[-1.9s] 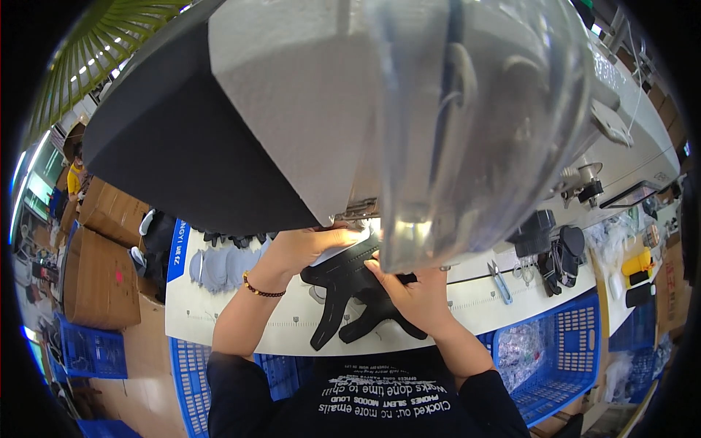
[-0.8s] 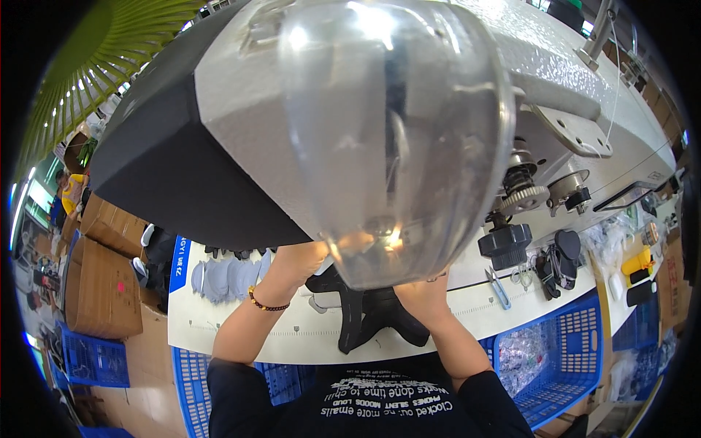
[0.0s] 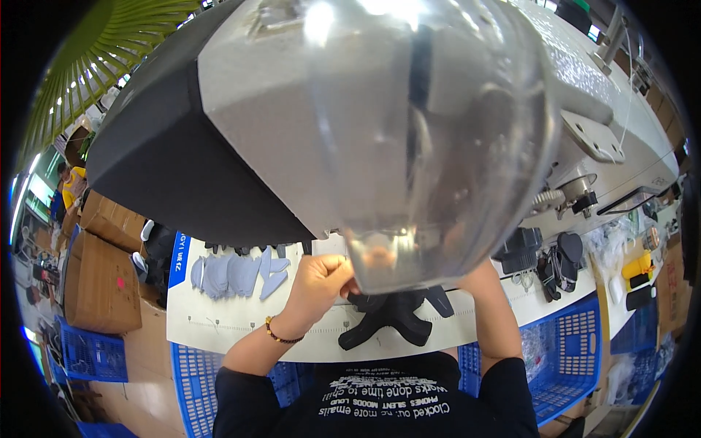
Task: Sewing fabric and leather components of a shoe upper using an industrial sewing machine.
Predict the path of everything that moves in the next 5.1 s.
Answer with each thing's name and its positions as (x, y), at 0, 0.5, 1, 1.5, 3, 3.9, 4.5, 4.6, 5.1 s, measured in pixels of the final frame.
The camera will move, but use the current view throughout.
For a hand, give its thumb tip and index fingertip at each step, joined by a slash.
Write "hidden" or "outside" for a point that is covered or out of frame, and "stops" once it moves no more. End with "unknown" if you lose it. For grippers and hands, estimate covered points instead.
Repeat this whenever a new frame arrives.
black shoe upper piece with grey lining: (396, 300) (367, 298) (376, 275) (374, 272) hidden hidden hidden hidden hidden
left hand: (358, 263)/(359, 283) (361, 267)/(364, 291) (360, 267)/(361, 290) (355, 246)/(359, 263) (353, 224)/(359, 223) (328, 241)/(333, 239) (320, 211)/(329, 207) (291, 195)/(297, 191) (274, 244)/(265, 239)
right hand: (417, 254)/(416, 237) (392, 297)/(380, 282) (403, 290)/(400, 279) (402, 270)/(401, 257) (399, 264)/(395, 249) (393, 273)/(392, 261) (429, 244)/(426, 231) (461, 230)/(465, 217) (411, 279)/(420, 257)

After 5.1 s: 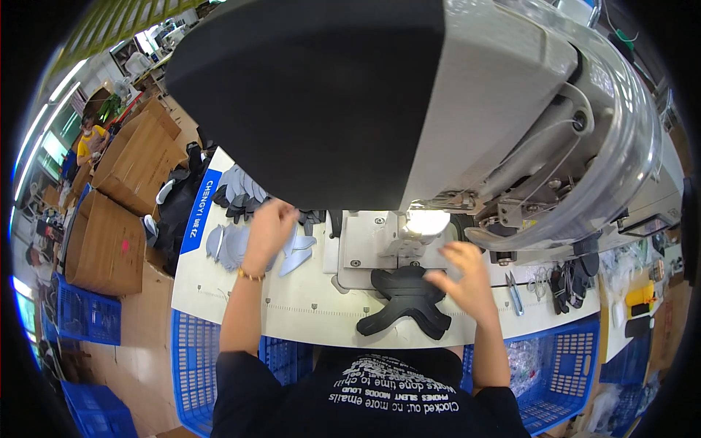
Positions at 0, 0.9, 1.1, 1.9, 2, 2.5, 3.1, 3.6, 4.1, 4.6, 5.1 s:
black forked shoe upper piece: (407, 300) (409, 286) (399, 290) (398, 289) (398, 289) (397, 295) (404, 287) (375, 262) (382, 258) (392, 269) (419, 284)
grey curved fabric piece: (289, 241) (368, 272) (393, 275) (401, 272) (401, 273) (397, 272) (397, 261) (370, 236) (373, 233) (376, 236) hidden
left hand: (301, 220)/(292, 214) (349, 266)/(343, 259) (382, 278)/(376, 266) (387, 277)/(385, 269) (386, 276)/(385, 269) (378, 270)/(374, 269) (400, 268)/(396, 254) (376, 220)/(381, 215) (384, 216)/(394, 204) (390, 217)/(395, 203) (396, 239)/(393, 251)
right hand: (439, 271)/(450, 251) (437, 284)/(445, 259) (427, 292)/(435, 272) (421, 281)/(423, 277) (421, 280)/(423, 277) (422, 280)/(430, 277) (422, 266)/(426, 260) (429, 268)/(427, 253) (435, 261)/(434, 251) (436, 256)/(438, 241) (461, 220)/(467, 205)

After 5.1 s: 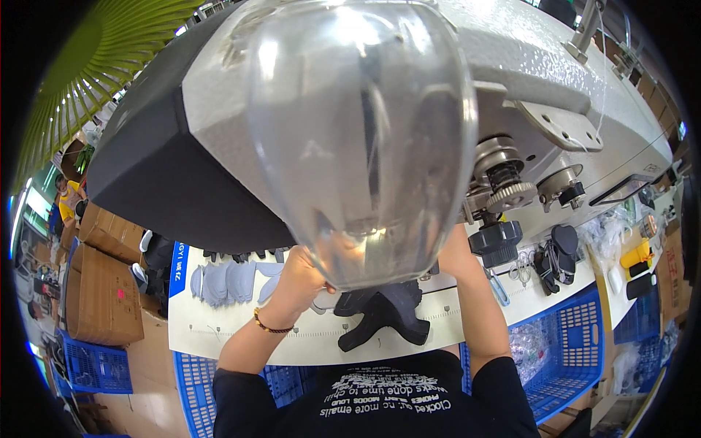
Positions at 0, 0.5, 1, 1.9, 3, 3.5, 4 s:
black forked shoe upper piece: (381, 298) (364, 307) (366, 306) (366, 283) (366, 275) (371, 264) hidden
left hand: (349, 259)/(350, 270) (349, 273)/(354, 287) (356, 275)/(361, 289) (351, 259)/(354, 277) (350, 257)/(350, 270) (342, 239)/(346, 245) (334, 235)/(341, 226)
right hand: (410, 228)/(415, 211) (389, 299)/(383, 288) (387, 302)/(375, 290) (398, 282)/(393, 271) (400, 285)/(396, 277) (400, 262)/(387, 252) (396, 251)/(393, 239)

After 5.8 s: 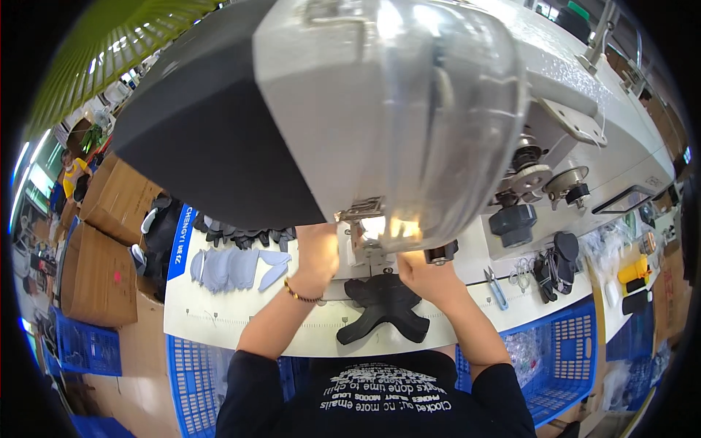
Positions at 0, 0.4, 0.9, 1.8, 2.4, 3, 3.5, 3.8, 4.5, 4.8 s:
black forked shoe upper piece: (383, 303) (383, 303) (373, 303) (404, 315) (390, 298) (384, 295) (384, 310) (388, 302) (384, 307) (378, 309)
grey curved fabric piece: (275, 257) (275, 257) (266, 263) (480, 334) (400, 291) (456, 257) (406, 301) (413, 292) (393, 295) (387, 297)
left hand: (337, 214)/(340, 203) (265, 194)/(256, 180) (274, 264)/(272, 252) (348, 292)/(345, 284) (377, 288)/(376, 277) (371, 286)/(377, 276) (383, 302)/(387, 286) (375, 294)/(378, 275) (372, 294)/(373, 277) (366, 293)/(367, 281)
right hand: (409, 254)/(398, 239) (410, 276)/(412, 256) (395, 302)/(407, 277) (396, 300)/(395, 295) (405, 285)/(408, 283) (473, 257)/(471, 252) (396, 299)/(394, 274) (405, 294)/(417, 268) (399, 292)/(404, 291) (395, 293)/(399, 292)

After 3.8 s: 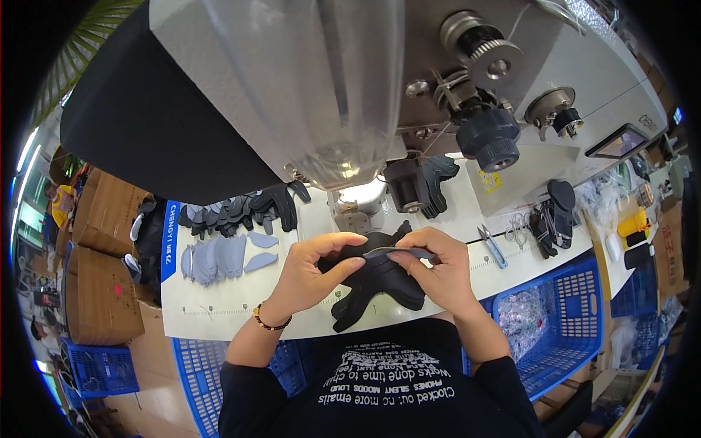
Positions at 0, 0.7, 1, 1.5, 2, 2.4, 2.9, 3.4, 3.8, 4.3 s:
black forked shoe upper piece: (375, 270) (371, 276) (366, 279) (363, 279) (364, 277) (369, 277) (361, 268) (321, 253) (321, 258) (326, 249)
grey curved fabric piece: (394, 253) (372, 258) (366, 260) (363, 259) (361, 251) (365, 252) (345, 234) (329, 228) (316, 223) (299, 216)
left hand: (364, 265)/(365, 244) (360, 264)/(359, 246) (353, 264)/(354, 251) (351, 261)/(352, 251) (343, 253)/(345, 248) (344, 255)/(346, 250) (352, 247)/(349, 238) (319, 213)/(332, 183) (314, 198)/(326, 172) (325, 190)/(329, 173)
right hand: (396, 262)/(405, 232) (389, 260)/(394, 258) (384, 261)/(389, 260) (381, 262)/(389, 262) (384, 260)/(396, 251) (389, 257)/(399, 250) (372, 243)/(379, 239) (370, 231)/(366, 217) stops

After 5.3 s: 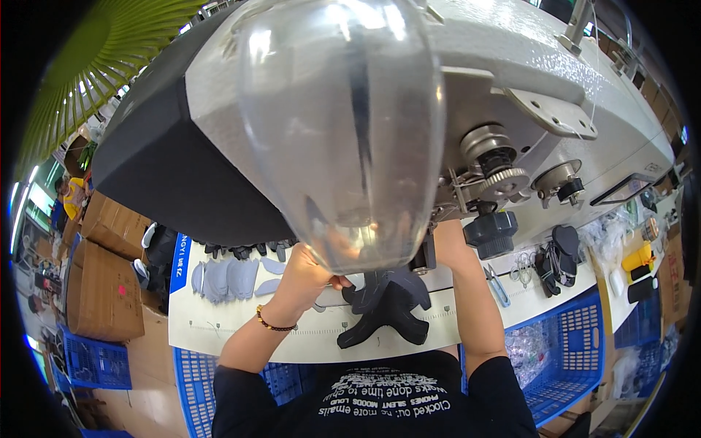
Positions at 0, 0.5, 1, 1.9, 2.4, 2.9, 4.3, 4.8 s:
black forked shoe upper piece: (386, 288) (368, 298) (366, 299) (362, 274) (364, 270) (364, 264) hidden hidden
left hand: (348, 256)/(352, 259) (353, 272)/(355, 287) (355, 271)/(360, 286) (347, 244)/(354, 254) (348, 243)/(353, 258) (349, 240)/(351, 251) (330, 231)/(339, 233) (335, 222)/(343, 231)
right hand: (402, 232)/(406, 212) (394, 289)/(383, 273) (389, 296)/(376, 282) (396, 267)/(392, 251) (397, 268)/(387, 254) (399, 272)/(390, 257) (388, 268)/(387, 254) (396, 256)/(385, 244)

